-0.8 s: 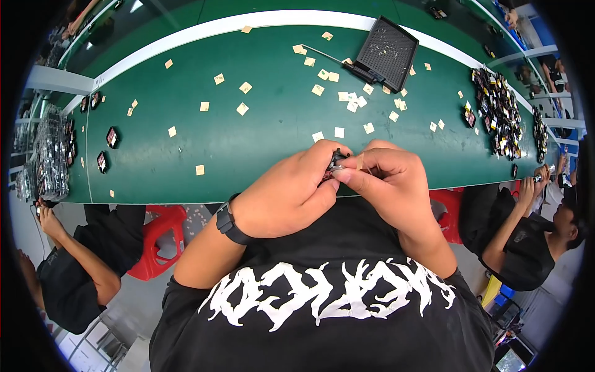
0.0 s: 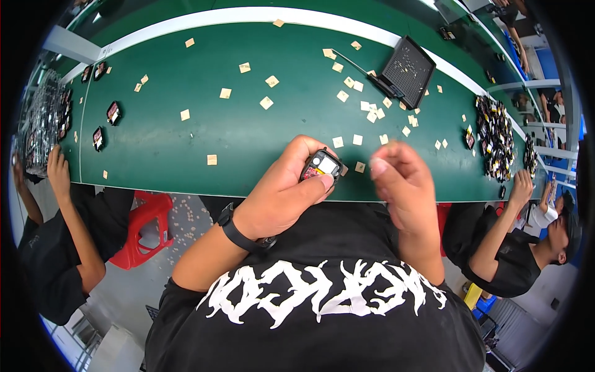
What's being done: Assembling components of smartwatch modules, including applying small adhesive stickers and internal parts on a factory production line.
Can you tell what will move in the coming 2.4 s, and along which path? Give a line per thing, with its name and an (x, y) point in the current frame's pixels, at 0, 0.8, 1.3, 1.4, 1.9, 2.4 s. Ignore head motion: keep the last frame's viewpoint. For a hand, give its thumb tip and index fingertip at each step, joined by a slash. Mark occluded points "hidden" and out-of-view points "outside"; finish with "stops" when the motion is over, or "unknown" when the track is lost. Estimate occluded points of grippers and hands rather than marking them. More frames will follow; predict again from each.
black smartwatch module: (322, 168) (289, 173) (133, 132) (107, 142) (100, 142) (100, 139)
black smartwatch module with loose battery: hidden (474, 142) (462, 150) (446, 149) (352, 136) (326, 160)
left hand: (327, 179)/(332, 159) (284, 206)/(309, 153) (165, 130)/(160, 123) (122, 138)/(118, 135) (106, 142)/(91, 138) (289, 131)/(324, 135)
right hand: (373, 164)/(375, 159) (473, 145)/(476, 135) (463, 156)/(465, 145) (450, 157)/(451, 144) (370, 154)/(360, 140) (350, 175)/(336, 166)

